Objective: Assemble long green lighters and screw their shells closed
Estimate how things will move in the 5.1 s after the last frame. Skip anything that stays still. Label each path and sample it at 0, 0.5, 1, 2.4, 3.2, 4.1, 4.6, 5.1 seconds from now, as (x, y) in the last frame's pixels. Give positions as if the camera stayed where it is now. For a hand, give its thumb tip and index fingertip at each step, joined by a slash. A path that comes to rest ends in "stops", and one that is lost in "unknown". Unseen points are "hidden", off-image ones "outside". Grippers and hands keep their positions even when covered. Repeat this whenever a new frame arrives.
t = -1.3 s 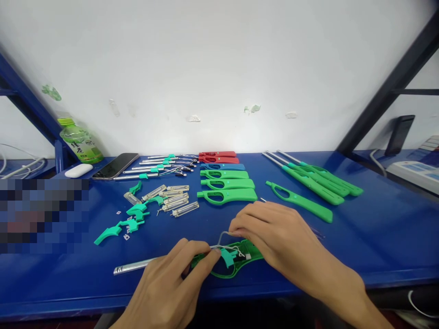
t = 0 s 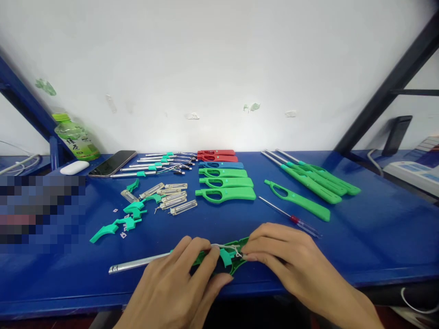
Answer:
left hand: (220, 273)/(220, 260) (219, 270)/(223, 263) (221, 268)/(223, 256) (218, 274)/(222, 257) (221, 277)/(223, 256) (219, 272)/(225, 255) (220, 272)/(226, 253) (217, 269)/(226, 257)
right hand: (249, 248)/(239, 259) (245, 253)/(239, 260) (245, 255)/(242, 260) (244, 255)/(249, 265) (246, 253)/(249, 266) (246, 251)/(249, 267) (246, 255)/(241, 267) (242, 258)/(247, 267)

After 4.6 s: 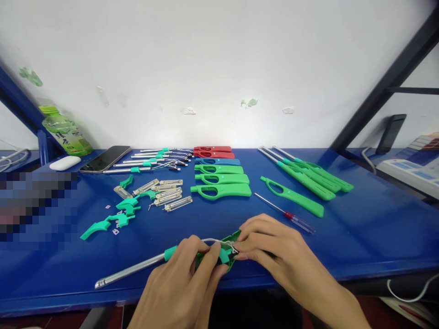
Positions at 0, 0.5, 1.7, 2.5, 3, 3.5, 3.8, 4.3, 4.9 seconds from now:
open green lighter with metal tube: (210, 251) (211, 252) (212, 251) (201, 252) (201, 252) (201, 253) stops
left hand: (213, 268)/(220, 249) (211, 265)/(220, 253) (210, 264)/(220, 244) (182, 251)/(188, 235) (174, 253)/(191, 249) (154, 262)/(191, 260) (154, 267)/(195, 257) (172, 267)/(196, 242) (198, 246)/(214, 248)
right hand: (240, 250)/(235, 263) (236, 254)/(241, 263) (243, 266)/(237, 268) (229, 277)/(214, 254) (231, 270)/(214, 260) (233, 268)/(207, 254) (235, 266)/(209, 252) (232, 267)/(213, 243) (232, 268)/(219, 251)

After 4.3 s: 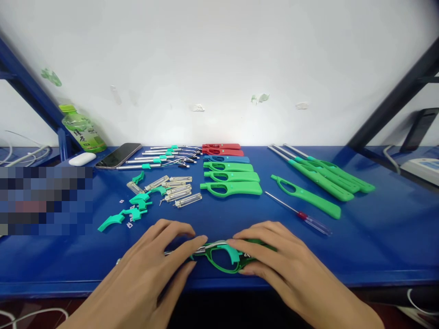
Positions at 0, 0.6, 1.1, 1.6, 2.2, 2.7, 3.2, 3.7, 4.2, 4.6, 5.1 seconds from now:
left hand: (183, 261)/(207, 238) (209, 242)/(225, 245) (211, 244)/(220, 247) (210, 243)/(219, 246) (210, 242)/(219, 245) (208, 242)/(222, 244) (207, 244)/(220, 245) (204, 246)/(220, 247) (208, 246)/(224, 245) (195, 257)/(210, 247) (187, 256)/(199, 264)
right hand: (243, 265)/(223, 240) (243, 266)/(230, 248) (244, 264)/(225, 245) (240, 262)/(222, 249) (239, 258)/(225, 247) (237, 262)/(223, 247) (244, 242)/(244, 251) (241, 266)/(219, 261) (239, 265)/(226, 267) (240, 267)/(223, 269) (241, 264)/(219, 264)

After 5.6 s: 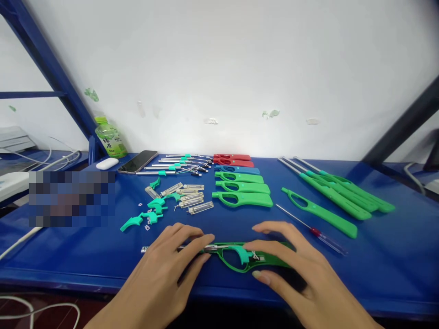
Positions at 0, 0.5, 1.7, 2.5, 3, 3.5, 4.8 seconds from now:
clear plastic fuel tank: (201, 207) (201, 207) (201, 207) (201, 207) (201, 207) (201, 207) (290, 235)
left hand: (202, 251)/(217, 237) (143, 202)/(150, 194) (182, 179)/(183, 169) (183, 173)/(183, 164) (190, 175)/(195, 175) (174, 193)/(175, 193) (137, 224)/(139, 224)
right hand: (257, 267)/(243, 248) (265, 259)/(254, 233) (303, 232)/(297, 215) (307, 224)/(301, 211) (313, 208)/(305, 201) (323, 208)/(317, 203) (295, 246)/(291, 231)

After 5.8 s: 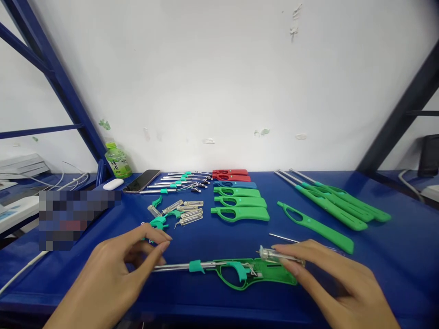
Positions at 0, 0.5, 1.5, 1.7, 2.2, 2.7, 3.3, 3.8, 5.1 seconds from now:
clear plastic fuel tank: (281, 258) (274, 266) (273, 277) (272, 281) (271, 290) (276, 289) (302, 249) (273, 260) (278, 272)
small white lever piece: (169, 241) (240, 260) (256, 277) (258, 285) (259, 289) (261, 293) (307, 253) (272, 264) (278, 280)
left hand: (172, 242)/(166, 247) (244, 256)/(236, 266) (260, 267)/(254, 279) (258, 268)/(249, 287) unknown
right hand: (284, 260)/(276, 255) (283, 269)/(274, 264) (282, 272)/(274, 272) (288, 279)/(269, 276) (283, 301)/(260, 285) (292, 290)/(268, 271) (274, 249)/(294, 257) (261, 259)/(262, 269) (269, 251)/(272, 270)

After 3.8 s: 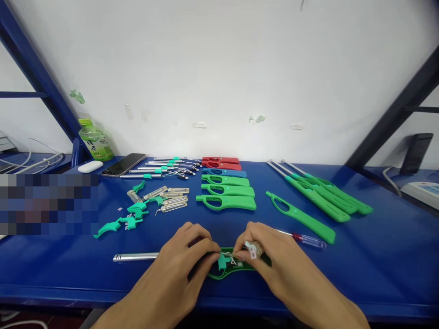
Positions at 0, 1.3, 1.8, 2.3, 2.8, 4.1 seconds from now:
clear plastic fuel tank: (255, 249) (259, 260) (256, 256) (259, 257) (258, 257) (273, 229)
small white lever piece: (253, 254) (257, 270) (253, 265) (258, 264) (256, 264) (259, 230)
left hand: (212, 249)/(227, 253) (213, 247)/(223, 255) (209, 249)/(225, 252) (208, 250)/(220, 258) (206, 249)/(214, 263) (225, 248)/(233, 262)
right hand: (242, 248)/(242, 259) (251, 241)/(252, 261) (254, 240)/(252, 259) (245, 243)/(251, 260) (243, 247)/(252, 263) (269, 235)/(261, 236)

